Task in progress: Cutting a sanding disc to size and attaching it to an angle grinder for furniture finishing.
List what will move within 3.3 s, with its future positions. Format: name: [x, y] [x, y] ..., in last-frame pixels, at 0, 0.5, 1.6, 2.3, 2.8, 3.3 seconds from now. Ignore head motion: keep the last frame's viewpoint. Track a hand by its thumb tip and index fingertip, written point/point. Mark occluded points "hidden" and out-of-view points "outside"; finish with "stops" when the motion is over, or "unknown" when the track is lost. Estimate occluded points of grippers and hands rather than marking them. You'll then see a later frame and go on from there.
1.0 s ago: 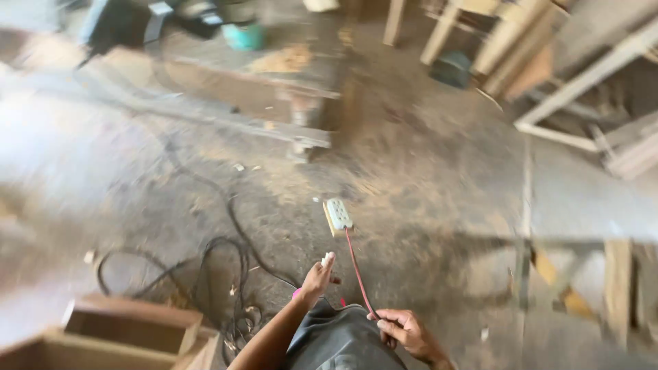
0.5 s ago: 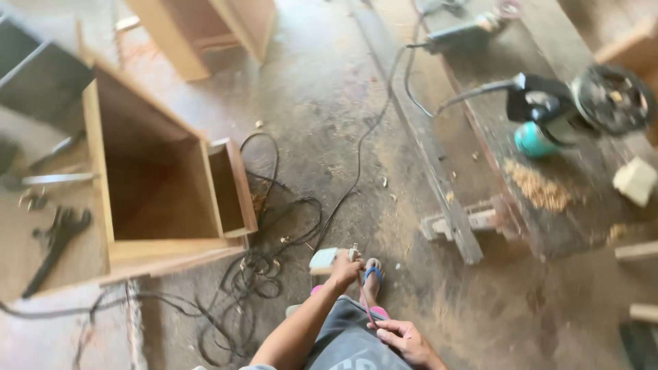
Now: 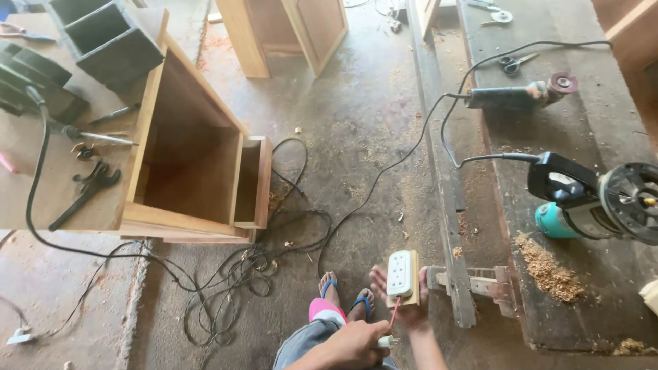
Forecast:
white power strip on wooden base with red cord: [402, 275] [380, 285] [380, 304] [382, 301] [303, 285] [291, 329]
white plug on black cord: [387, 341] [335, 271] [363, 285] [364, 280] [299, 288] [285, 332]
left hand: [385, 355]/[386, 336] [334, 286]/[337, 273] [355, 292]/[349, 289] [358, 289]/[355, 277] [312, 304]/[312, 304] [304, 344]/[297, 347]
right hand: [427, 269]/[388, 263] [396, 270]/[375, 262] [392, 289]/[380, 274] [397, 288]/[386, 274] outside unknown

